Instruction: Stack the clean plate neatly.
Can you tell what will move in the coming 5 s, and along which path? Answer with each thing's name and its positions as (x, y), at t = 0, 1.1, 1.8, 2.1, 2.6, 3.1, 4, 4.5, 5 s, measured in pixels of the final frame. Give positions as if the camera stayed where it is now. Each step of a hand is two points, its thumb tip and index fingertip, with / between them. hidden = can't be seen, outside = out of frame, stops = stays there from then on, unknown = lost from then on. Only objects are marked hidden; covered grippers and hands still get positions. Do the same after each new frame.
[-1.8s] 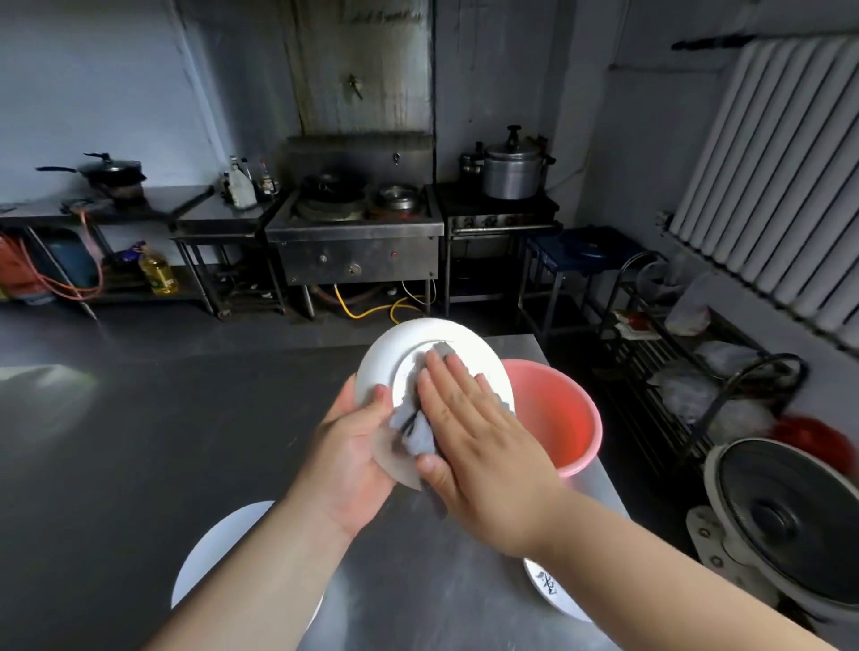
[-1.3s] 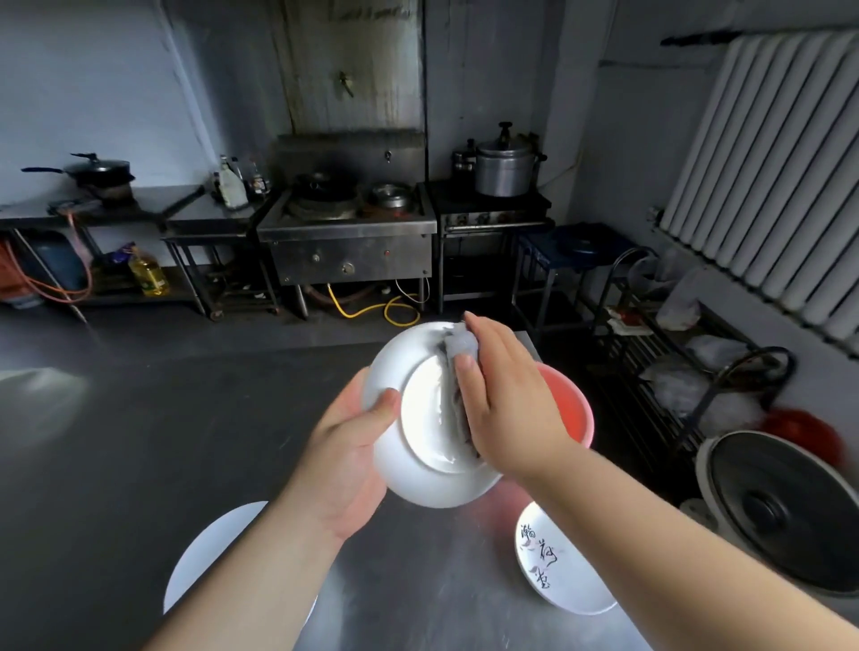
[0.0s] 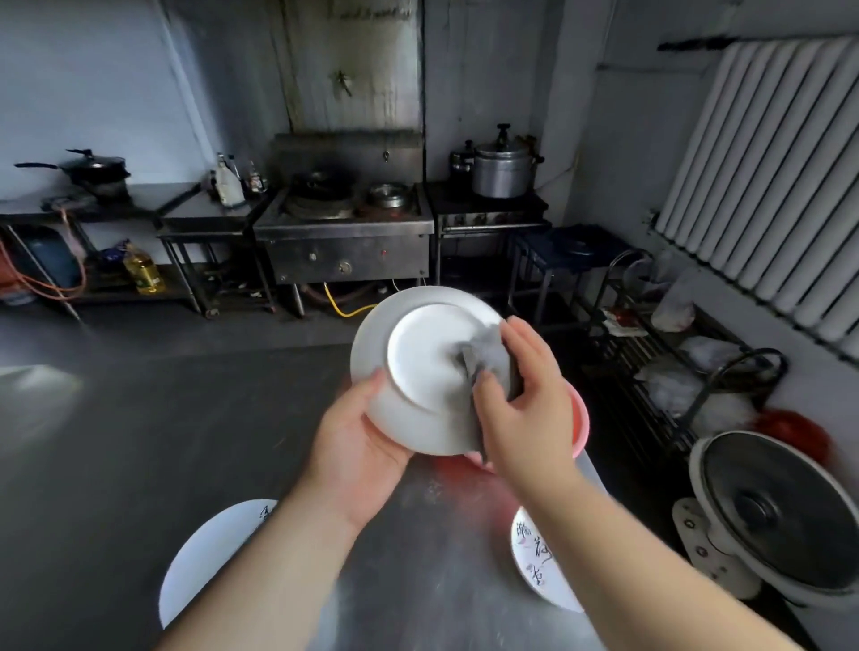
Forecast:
white plate with calligraphy: (434, 370) (445, 394) (576, 466) (611, 555) (603, 564) (573, 546) (556, 552) stops
white plate with calligraphy: (215, 557) (215, 557) (215, 557) (215, 557) (215, 557) (215, 557) (215, 557) (251, 570) (255, 558)
gray wiping cloth: (486, 365) (479, 406) (643, 481) (714, 588) (644, 553) (605, 532) (467, 481) (310, 527) (316, 527)
left hand: (379, 368)/(404, 350) (393, 376)/(429, 368) (505, 436)/(542, 433) (551, 506)/(574, 511) (535, 545)/(545, 546) (519, 530)/(496, 522) (356, 489)/(342, 504) (175, 568)/(155, 584) (175, 568)/(155, 584)
right hand: (480, 371)/(497, 323) (476, 426)/(496, 371) (619, 399)/(633, 462) (663, 522)/(689, 565) (640, 558)/(631, 536) (607, 534)/(606, 530) (460, 474)/(474, 477) (303, 515)/(320, 527) (308, 527)/(314, 539)

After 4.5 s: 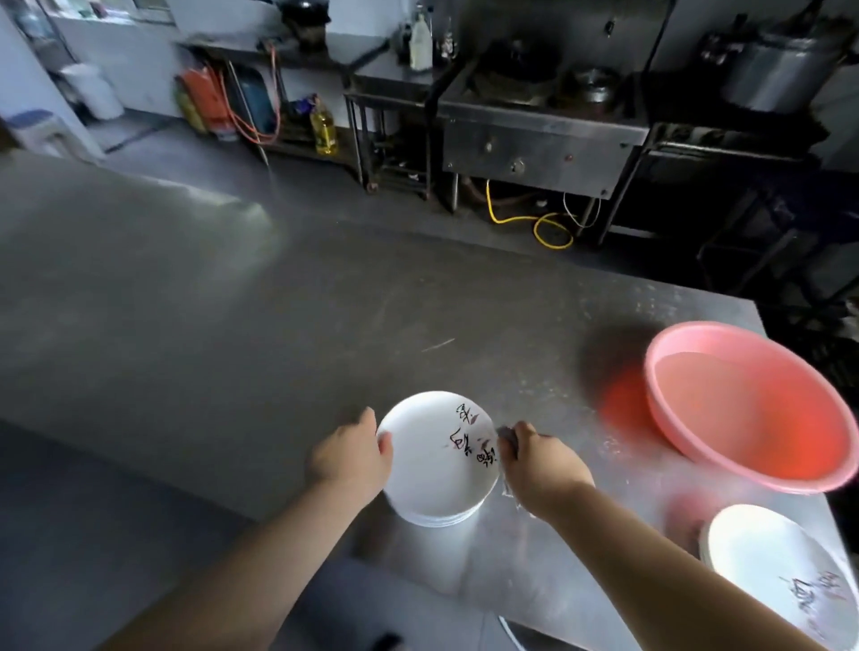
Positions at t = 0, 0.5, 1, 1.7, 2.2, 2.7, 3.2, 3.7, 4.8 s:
white plate with calligraphy: (438, 454) (446, 447) (558, 425) (782, 418) (815, 415) (824, 409) (758, 361) (728, 345) (755, 324)
gray wiping cloth: (507, 443) (517, 447) (665, 377) (837, 403) outside outside (833, 410) outside outside
left hand: (385, 428)/(369, 435) (390, 430)/(376, 439) (500, 428)/(505, 398) (728, 423)/(720, 391) (768, 427)/(747, 388) (775, 427)/(753, 376) (700, 395)/(701, 347) (692, 384)/(693, 314) (734, 393)/(726, 302)
right hand: (505, 429)/(514, 445) (509, 443)/(513, 457) (660, 373)/(657, 398) (769, 530)/(769, 390) (853, 543)/(809, 395) outside (769, 553)/(752, 411) (823, 464)/(818, 346) (822, 424)/(841, 346)

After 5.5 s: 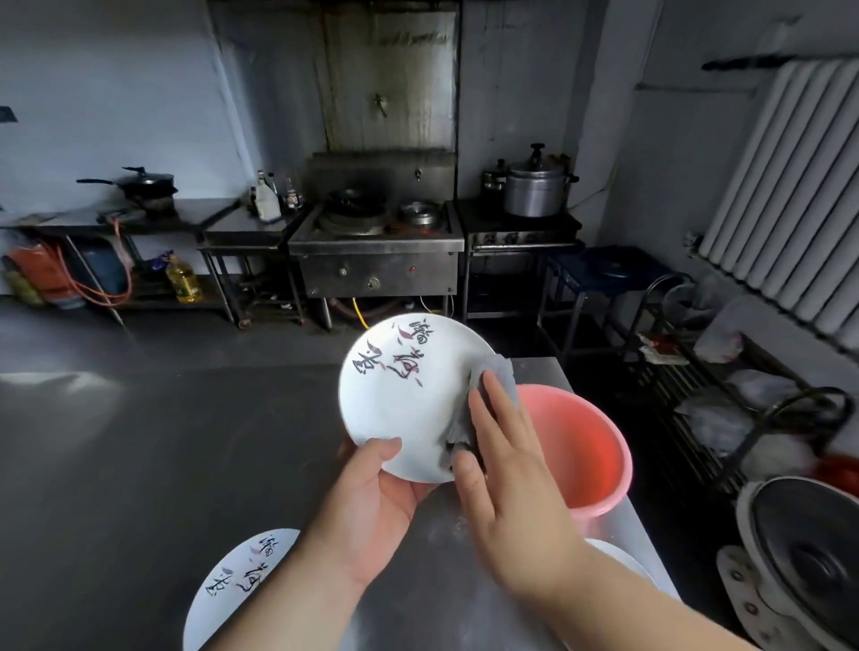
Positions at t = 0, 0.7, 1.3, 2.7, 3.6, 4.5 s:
white plate with calligraphy: (420, 397) (417, 412) (414, 415) (486, 461) (472, 438) (474, 443)
gray wiping cloth: (481, 396) (482, 391) (482, 416) (556, 421) (458, 471) (493, 417)
left hand: (407, 440)/(420, 393) (409, 461)/(432, 403) (387, 442)/(420, 395) (393, 404)/(445, 442) (421, 408)/(439, 388) (417, 409)/(441, 388)
right hand: (451, 446)/(474, 380) (469, 431)/(483, 374) (451, 484)/(470, 404) (554, 425)/(537, 434) (441, 594)/(450, 449) (472, 507)/(493, 393)

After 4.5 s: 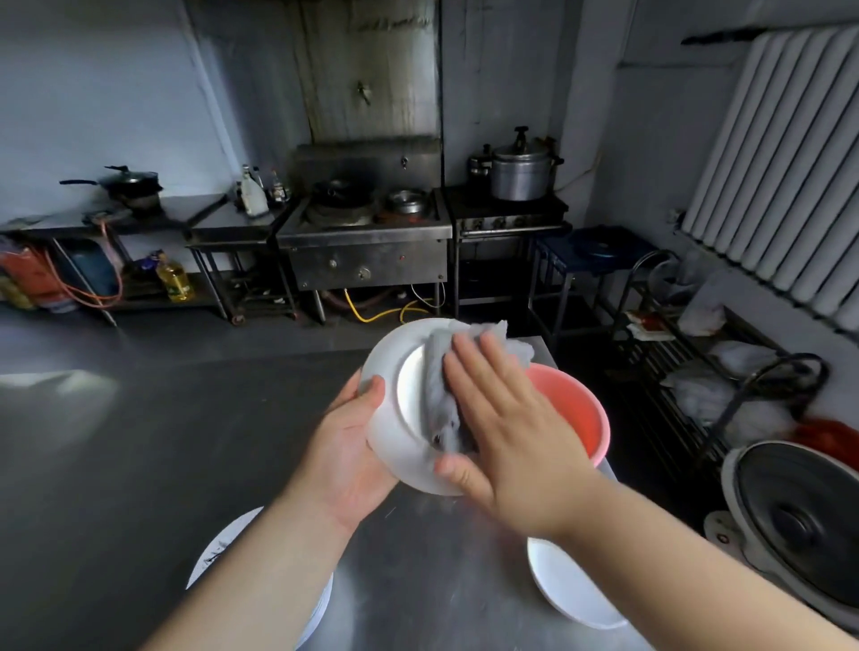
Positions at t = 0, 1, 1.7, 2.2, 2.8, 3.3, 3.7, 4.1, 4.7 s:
white plate with calligraphy: (440, 405) (439, 426) (419, 362) (428, 368) (441, 353) (532, 397) (602, 409) (645, 532) (628, 530)
gray wiping cloth: (454, 378) (452, 363) (468, 391) (490, 342) (492, 360) (571, 419) (633, 444) (760, 593) (705, 581)
left hand: (385, 376)/(410, 358) (376, 393)/(404, 370) (353, 344)/(377, 320) (378, 372)/(392, 332) (401, 360)/(412, 330) (501, 403)/(532, 397) (571, 424)/(609, 429) (593, 510)/(614, 510) (551, 494)/(589, 512)
right hand: (432, 458)/(456, 358) (465, 365)/(446, 320) (452, 420)/(493, 351) (493, 371)/(488, 304) (469, 389)/(516, 327) (543, 455)/(576, 399) (603, 480)/(635, 426) (684, 488)/(691, 522) (687, 510)/(683, 562)

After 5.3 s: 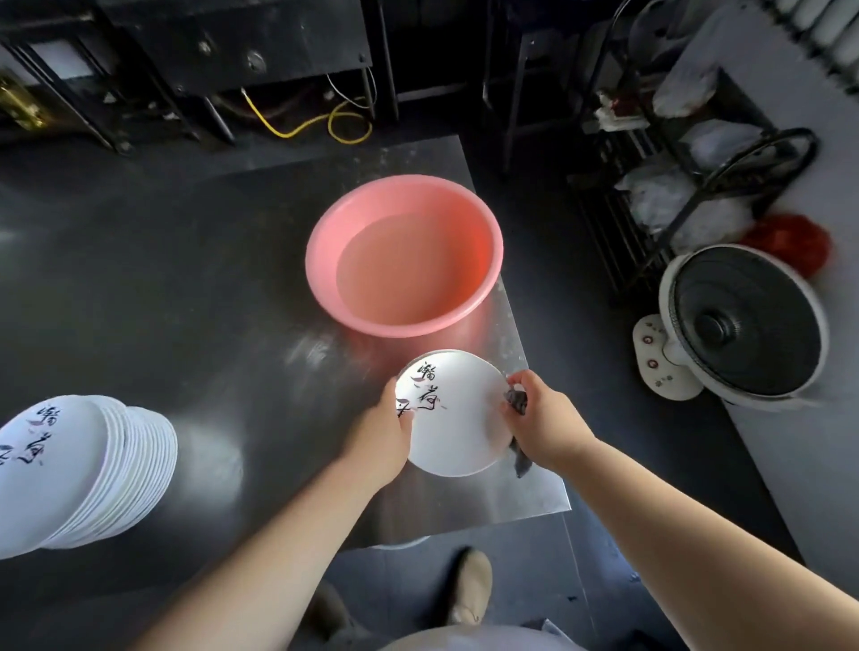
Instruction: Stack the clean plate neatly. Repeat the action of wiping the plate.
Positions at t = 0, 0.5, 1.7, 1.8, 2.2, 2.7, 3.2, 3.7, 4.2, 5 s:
white plate with calligraphy: (454, 412) (447, 407) (433, 410) stops
white plate with calligraphy: (43, 472) (43, 472) (62, 470) (66, 470) (60, 468) (195, 442) (289, 446) stops
gray wiping cloth: (518, 419) (511, 391) (99, 424) (106, 429) (123, 421) (275, 445) (351, 448) (308, 420) (281, 438) (300, 452)
left hand: (406, 408)/(399, 374) (402, 401)/(386, 395) outside outside outside (126, 450)/(112, 450) (239, 462)/(235, 444) (258, 488)/(241, 435) stops
right hand: (508, 402)/(506, 388) (503, 386)/(511, 379) (81, 426)/(112, 422) (93, 429)/(115, 422) (111, 420)/(127, 423) (262, 417)/(272, 429) (343, 421)/(354, 429) (267, 460)/(298, 416) (230, 507)/(269, 440) (237, 537)/(276, 461)

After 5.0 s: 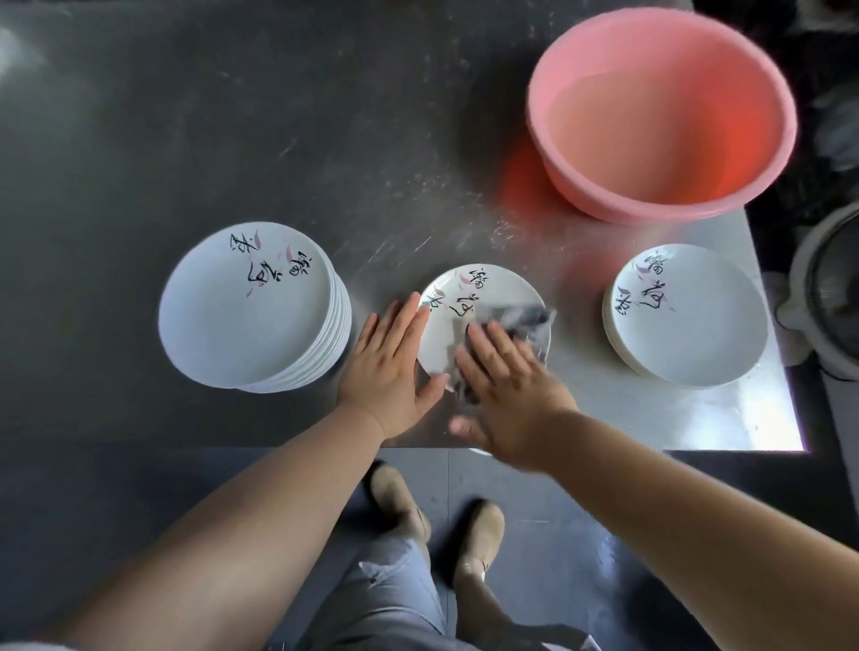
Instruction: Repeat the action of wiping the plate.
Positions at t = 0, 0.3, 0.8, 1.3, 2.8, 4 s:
white plate with calligraphy: (482, 329) (482, 329) (482, 329) (482, 329) (462, 325) (473, 320)
gray wiping cloth: (507, 338) (518, 301) (524, 339) (528, 358) (526, 338) (531, 310)
left hand: (439, 372)/(419, 308) (444, 368)/(418, 306) (441, 370)/(416, 306) (447, 372)/(419, 309) (446, 393)/(443, 367) (439, 381)/(446, 350)
right hand: (447, 415)/(461, 345) (453, 365)/(473, 299) (463, 410)/(484, 340) (476, 425)/(503, 353) (476, 399)/(501, 337) (491, 360)/(521, 310)

